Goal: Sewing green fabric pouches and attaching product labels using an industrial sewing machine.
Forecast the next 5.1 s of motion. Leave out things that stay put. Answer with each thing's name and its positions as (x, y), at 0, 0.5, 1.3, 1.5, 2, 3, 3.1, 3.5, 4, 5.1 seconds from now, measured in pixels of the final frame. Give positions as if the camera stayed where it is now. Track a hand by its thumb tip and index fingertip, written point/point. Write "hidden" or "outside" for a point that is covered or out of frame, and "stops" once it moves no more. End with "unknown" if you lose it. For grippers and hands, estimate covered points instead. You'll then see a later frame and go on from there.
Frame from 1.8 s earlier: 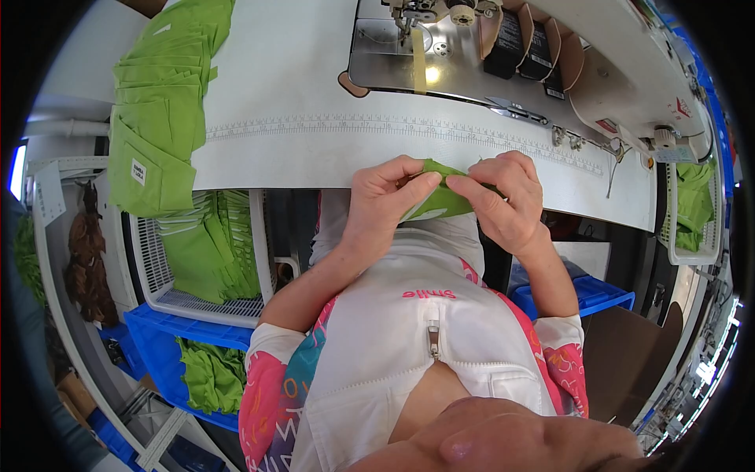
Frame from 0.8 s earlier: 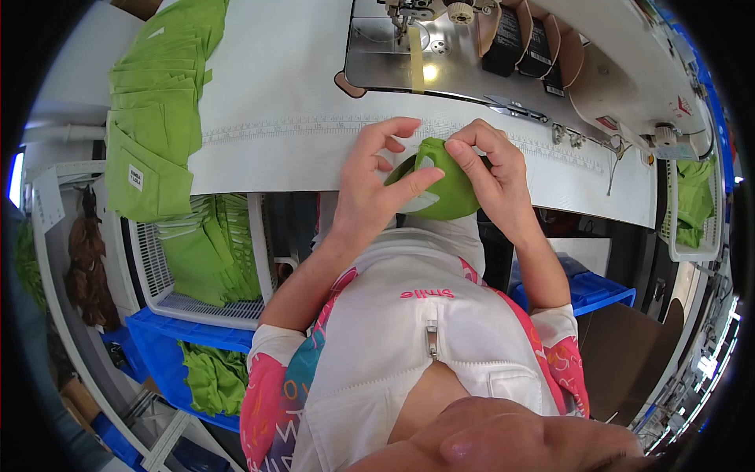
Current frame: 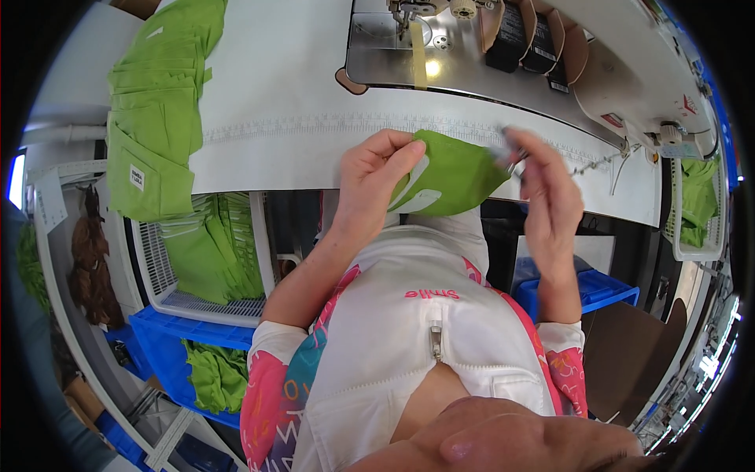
metal thread snips on a cord: (510, 153) (468, 165) (464, 162) (459, 162) (462, 164) (460, 161) (460, 161) (454, 164) (457, 164) (469, 142)
left hand: (416, 149)/(425, 143) (417, 155)/(422, 138) (425, 161)/(425, 139) (422, 160)/(422, 140) (423, 161)/(424, 140) (426, 162)/(427, 142) (426, 162)/(427, 143) (424, 162)/(424, 143) stops
right hand: (507, 162)/(506, 131) (452, 179)/(462, 141) (447, 170)/(459, 138) (445, 168)/(453, 142) (449, 173)/(459, 141) (449, 173)/(457, 141) (448, 173)/(456, 141) (446, 175)/(449, 146) (446, 174)/(453, 144) (454, 158)/(460, 133)

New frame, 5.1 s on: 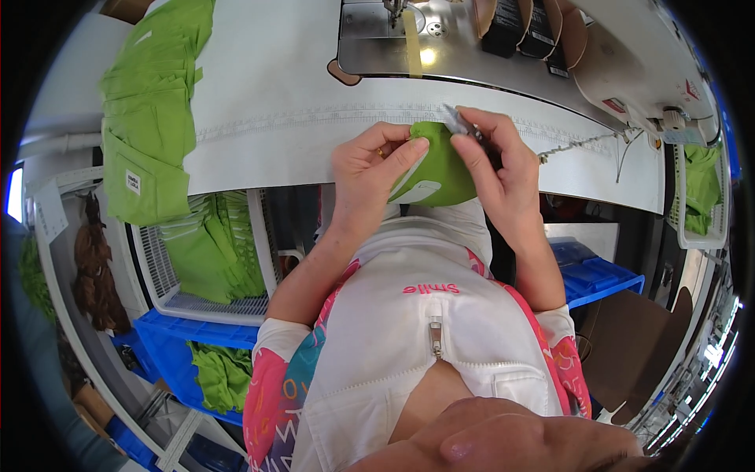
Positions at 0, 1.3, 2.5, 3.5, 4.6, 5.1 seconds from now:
green fabric piece with white stripes: (438, 169) (431, 175) (451, 178) (451, 181) (465, 215) (461, 174)
metal thread snips on a cord: (468, 130) (445, 152) (490, 182) (472, 185) (507, 175) (555, 135)
left hand: (420, 147)/(423, 136) (422, 151)/(423, 144) (421, 182)/(427, 185) (422, 178)/(423, 176) (437, 190)/(442, 178) (425, 141)/(434, 142)
right hand: (453, 147)/(459, 120) (439, 158)/(444, 135) (473, 196)/(477, 157) (458, 196)/(457, 165) (472, 185)/(470, 187) (498, 132)/(497, 119)

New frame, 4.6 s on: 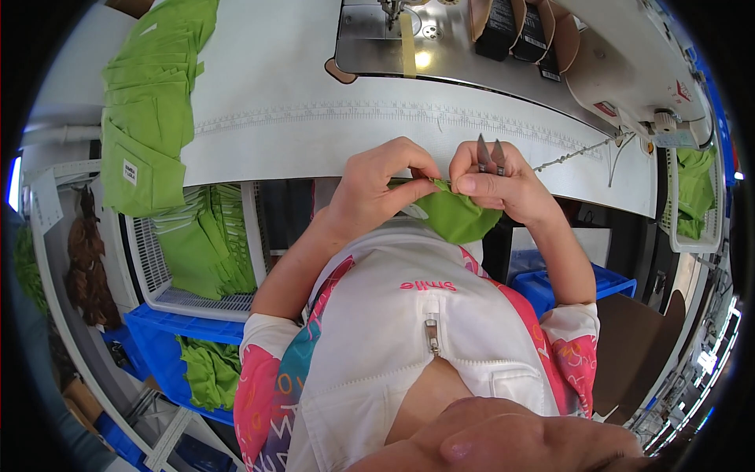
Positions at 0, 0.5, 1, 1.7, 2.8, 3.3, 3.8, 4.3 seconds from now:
green fabric piece with white stripes: (453, 210) (449, 171) (438, 165) (436, 161) (441, 173) (444, 192) (455, 188) (466, 185)
metal thread snips on a cord: (492, 168) (540, 131) stops
left hand: (426, 186)/(431, 173) (414, 138)/(424, 140) (406, 133)/(417, 138) (394, 131)/(412, 133) (402, 144)/(402, 126) (413, 146)/(422, 135) (425, 154)/(428, 159) (429, 157)/(432, 160)
right hand: (460, 180)/(457, 182) (486, 130)/(485, 118) (472, 149)/(465, 154) (472, 145)/(464, 148) (458, 154)/(459, 137) (483, 128)/(463, 124) (473, 126)/(461, 124) (471, 126)/(469, 134)

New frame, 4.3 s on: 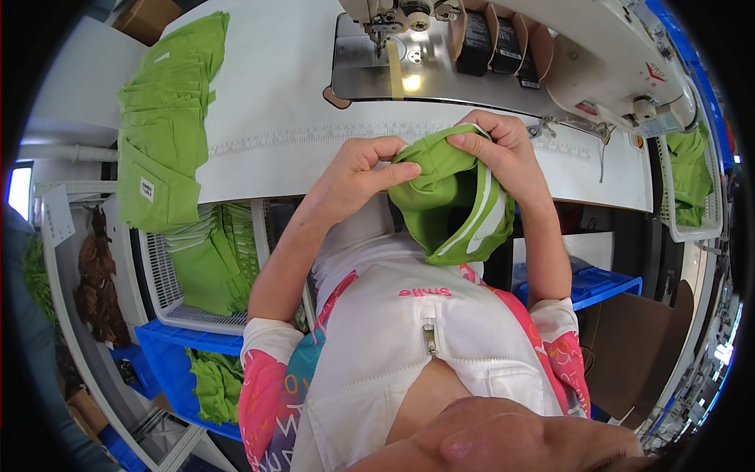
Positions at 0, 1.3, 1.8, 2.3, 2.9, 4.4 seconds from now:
green fabric piece with white stripes: (451, 192) (381, 169) (214, 103) (284, 131) (311, 147) (340, 138)
left hand: (415, 169)/(419, 173) (317, 139)/(319, 123) (291, 150)/(296, 118) (341, 130)/(329, 116) (380, 158)/(366, 144) (363, 129)/(368, 107)
right hand: (451, 138)/(451, 146) (468, 137)/(469, 126) (534, 133)/(536, 114) (424, 135)/(420, 120) (386, 146)/(387, 147) (399, 145)/(400, 127)

